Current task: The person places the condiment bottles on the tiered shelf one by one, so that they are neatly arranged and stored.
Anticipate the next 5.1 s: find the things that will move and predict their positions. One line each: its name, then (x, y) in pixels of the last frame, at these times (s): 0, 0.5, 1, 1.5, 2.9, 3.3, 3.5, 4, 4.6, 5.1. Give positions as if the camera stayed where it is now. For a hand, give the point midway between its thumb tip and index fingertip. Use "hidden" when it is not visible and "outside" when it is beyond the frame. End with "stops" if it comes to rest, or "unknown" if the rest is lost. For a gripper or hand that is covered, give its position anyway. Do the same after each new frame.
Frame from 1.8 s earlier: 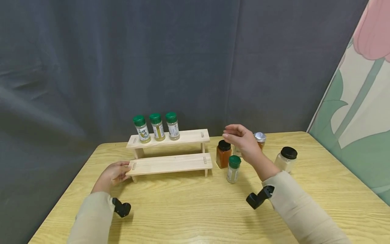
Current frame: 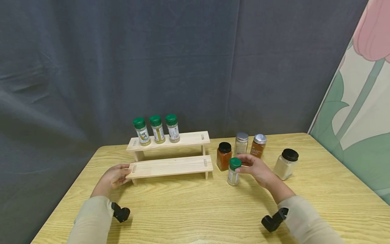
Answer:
green-capped spice bottle: (234, 172) (234, 172) (232, 170) (228, 166) (206, 141) (202, 135) (201, 133) (197, 130) (195, 129) (193, 128)
right hand: (240, 164) (239, 164) (237, 162) (233, 157) (212, 133) (209, 127) (208, 125) (203, 123) (198, 120) (196, 118)

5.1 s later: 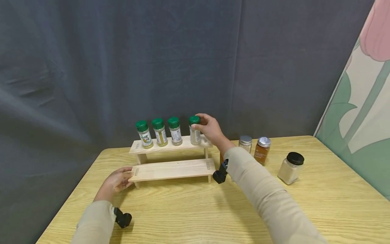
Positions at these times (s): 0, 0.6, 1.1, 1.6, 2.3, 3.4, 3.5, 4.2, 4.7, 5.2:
right hand: (198, 121) (201, 121) (211, 123) (219, 132) (236, 142) (289, 148) (292, 149) (309, 154) (303, 159) (297, 160)

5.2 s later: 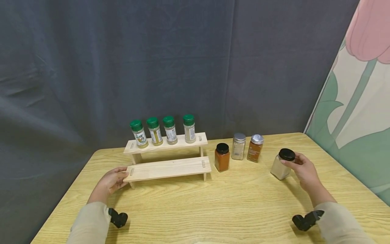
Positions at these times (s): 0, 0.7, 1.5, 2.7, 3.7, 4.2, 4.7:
black-lidded jar of cream powder: (283, 164) (279, 162) (248, 161) (188, 161) (161, 158) (152, 158) (146, 160)
right hand: (288, 156) (286, 154) (255, 153) (194, 154) (166, 151) (156, 151) (149, 153)

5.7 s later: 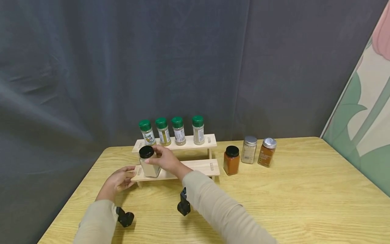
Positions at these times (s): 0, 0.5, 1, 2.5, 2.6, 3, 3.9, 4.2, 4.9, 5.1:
right hand: (150, 156) (156, 152) (173, 151) (267, 149) (272, 148) (280, 145) (279, 143) (275, 144) stops

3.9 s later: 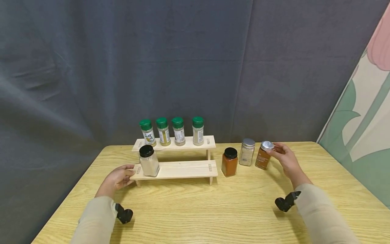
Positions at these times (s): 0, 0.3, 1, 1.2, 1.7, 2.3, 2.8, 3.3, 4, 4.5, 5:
silver-lidded jar of orange-brown spice: (264, 155) (264, 155) (264, 156) (264, 155) (268, 154) (271, 158) (256, 164) (230, 166) (197, 162) (184, 160) (175, 159)
right hand: (276, 146) (272, 147) (271, 148) (271, 148) (276, 147) (279, 150) (263, 156) (235, 158) (201, 154) (188, 153) (178, 151)

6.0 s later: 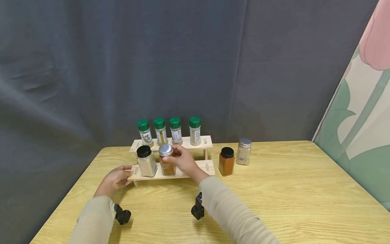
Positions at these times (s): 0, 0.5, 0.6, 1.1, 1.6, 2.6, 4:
right hand: (170, 153) (170, 153) (170, 153) (175, 154) (183, 154) (218, 153) (257, 143)

